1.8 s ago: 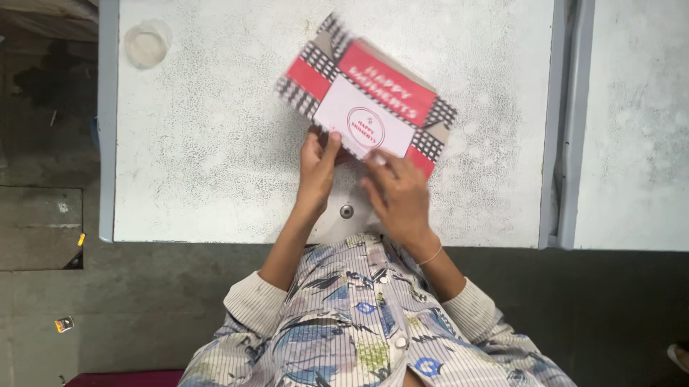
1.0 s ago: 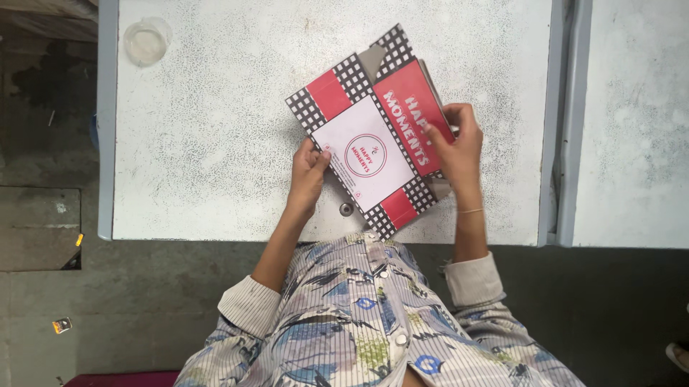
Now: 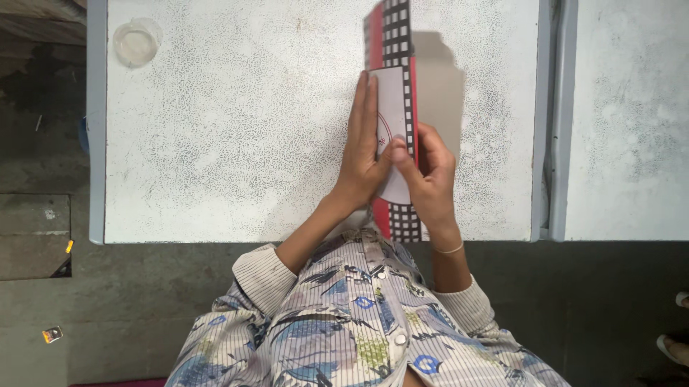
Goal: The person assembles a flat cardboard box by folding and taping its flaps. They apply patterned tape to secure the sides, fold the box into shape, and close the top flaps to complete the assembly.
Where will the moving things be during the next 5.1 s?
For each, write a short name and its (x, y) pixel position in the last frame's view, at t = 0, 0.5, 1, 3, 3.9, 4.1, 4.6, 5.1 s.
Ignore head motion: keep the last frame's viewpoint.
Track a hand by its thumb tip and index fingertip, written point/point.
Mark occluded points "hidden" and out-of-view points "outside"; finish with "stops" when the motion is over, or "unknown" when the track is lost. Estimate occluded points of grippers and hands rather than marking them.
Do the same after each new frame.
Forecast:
red and checkered cardboard box blank: (401, 129) (390, 116) (395, 116) (403, 122) (396, 121) (396, 113) (381, 103) (388, 113)
left hand: (400, 140)/(369, 80) (390, 132)/(386, 106) (385, 129)/(352, 133) (370, 144)/(358, 146) (387, 167)/(380, 162) (364, 166)/(362, 166) (351, 192)/(343, 164) (342, 187)/(351, 160)
right hand: (400, 146)/(399, 124) (419, 147)/(414, 130) (390, 131)/(393, 134) (449, 148)/(447, 142) (404, 167)/(402, 164) (407, 167)/(405, 168) (450, 193)/(447, 171) (432, 192)/(443, 169)

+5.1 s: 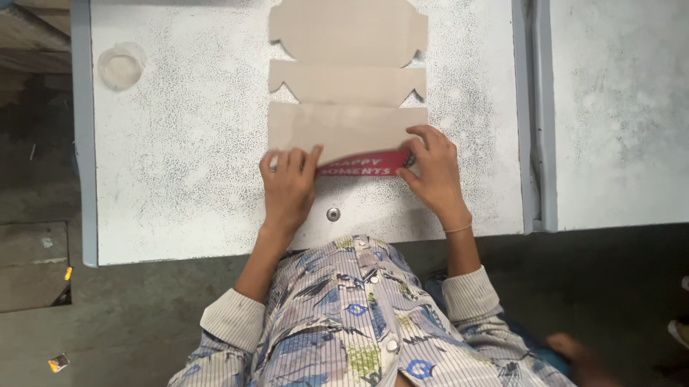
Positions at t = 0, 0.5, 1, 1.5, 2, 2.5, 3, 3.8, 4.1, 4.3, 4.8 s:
red and checkered cardboard box blank: (348, 97) (361, 95) (355, 98) (358, 83) (354, 105) (359, 99) (356, 94) (352, 94) (355, 91) (355, 88) (352, 96)
left hand: (310, 174)/(315, 146) (338, 200)/(331, 180) (328, 172)/(285, 128) (349, 142)/(353, 121) (382, 140)/(387, 108) (385, 143)/(386, 112) (383, 142)/(385, 109) (386, 142)/(392, 105) (388, 140)/(391, 103) stops
right hand: (399, 173)/(407, 149) (415, 186)/(430, 172) (396, 157)/(407, 137) (401, 135)/(408, 115) (394, 120)/(393, 109) (397, 100)/(402, 98) (391, 98)/(399, 95) (390, 96)/(399, 91) (392, 92)/(396, 86) (402, 98)/(403, 89) (413, 141)/(418, 138)

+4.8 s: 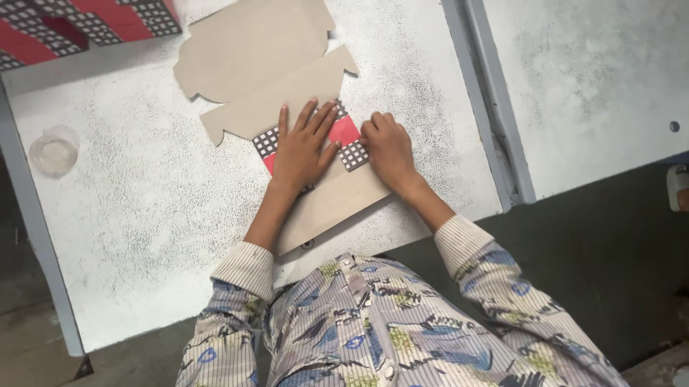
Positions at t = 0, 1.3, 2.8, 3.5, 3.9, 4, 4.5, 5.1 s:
red and checkered cardboard box blank: (289, 113) (289, 109) (295, 105) (297, 102) (276, 109) (278, 113) (267, 171) (250, 193)
left hand: (337, 143)/(332, 108) (385, 152)/(332, 96) (392, 164)/(379, 111) (392, 163)/(375, 108) (396, 113)/(349, 76) (391, 117)/(343, 75) (317, 201)/(326, 187) (340, 179)/(333, 158)
right hand: (362, 140)/(365, 137) (399, 189)/(385, 176) (391, 154)/(398, 147) (408, 191)/(417, 188) (359, 234)/(366, 198) (354, 238)/(362, 200) (405, 183)/(397, 175) (371, 137)/(377, 132)

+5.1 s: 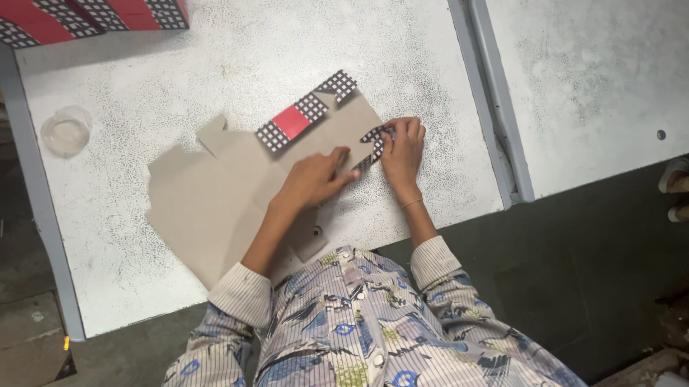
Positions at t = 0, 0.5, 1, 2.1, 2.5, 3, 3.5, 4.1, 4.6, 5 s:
red and checkered cardboard box blank: (262, 183) (258, 160) (260, 160) (265, 152) (284, 147) (313, 147) stops
left hand: (353, 172)/(346, 151) (369, 147)/(377, 133) (368, 143)/(376, 129) (373, 142)/(369, 126) (360, 139)/(347, 135) (380, 122)/(394, 103) stops
right hand: (383, 133)/(388, 127) (392, 130)/(397, 134) (393, 133)/(398, 137) (370, 148)/(376, 153) (377, 142)/(381, 140) (384, 127)/(392, 116) (398, 111)/(405, 109) (400, 114)/(406, 109) (400, 116)/(404, 109) (395, 123)/(397, 113)

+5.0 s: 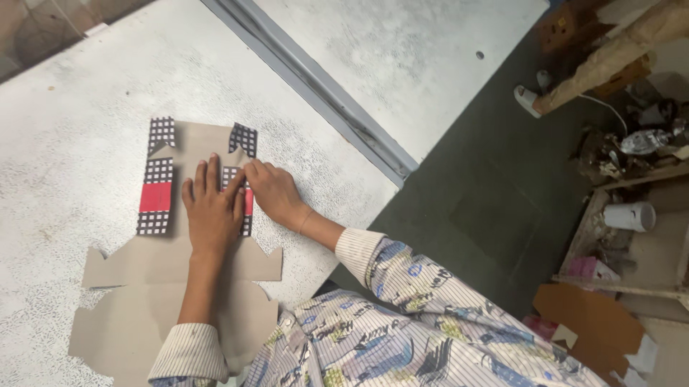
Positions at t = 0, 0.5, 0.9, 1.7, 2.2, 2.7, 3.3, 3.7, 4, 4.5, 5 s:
red and checkered cardboard box blank: (185, 256) (181, 257) (183, 254) (184, 256) (195, 262) (201, 256) (198, 250) (199, 247) (192, 232) (187, 216) (183, 221)
left hand: (240, 191)/(241, 169) (239, 191)/(237, 168) (239, 190)/(239, 167) (188, 181)/(142, 177) (176, 191)/(135, 191) (242, 224)/(229, 197) (238, 222)/(223, 193) (236, 220)/(221, 191) (221, 190)/(197, 165) (205, 168)/(177, 149) (246, 193)/(231, 172)
right hand: (255, 181)/(250, 173) (246, 209)/(250, 206) (244, 230)/(253, 230) (262, 255)/(276, 222) (259, 263)/(243, 243) (246, 217)/(247, 212) (242, 213)/(250, 212) (267, 249)/(273, 247) (281, 248)/(290, 220) (282, 204)/(282, 191) (278, 250)/(268, 222)

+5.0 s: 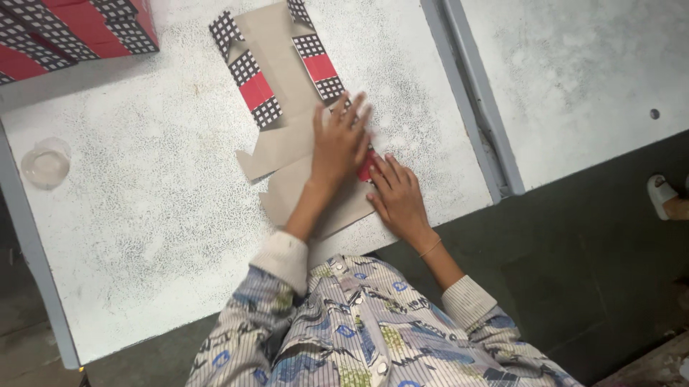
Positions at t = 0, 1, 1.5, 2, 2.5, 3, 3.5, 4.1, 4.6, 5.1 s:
red and checkered cardboard box blank: (305, 129) (315, 122) (314, 126) (304, 122) (310, 129) (351, 113) (341, 130) (333, 139) stops
left hand: (364, 132)/(363, 107) (370, 148)/(369, 119) (370, 147)/(370, 120) (367, 230)/(351, 189) (332, 213)/(348, 196) (311, 158)/(319, 122) (319, 179)/(313, 149) (358, 180)/(352, 157) (367, 172)/(367, 126) (366, 160)/(368, 127)
right hand: (367, 194)/(371, 166) (375, 135)/(383, 136) (402, 193)/(412, 194) (370, 221)/(366, 193) (421, 177)/(416, 178) (398, 172)/(400, 139) (383, 173)/(378, 167) (360, 138)/(379, 100) (384, 123)/(391, 119) (385, 118)/(393, 121)

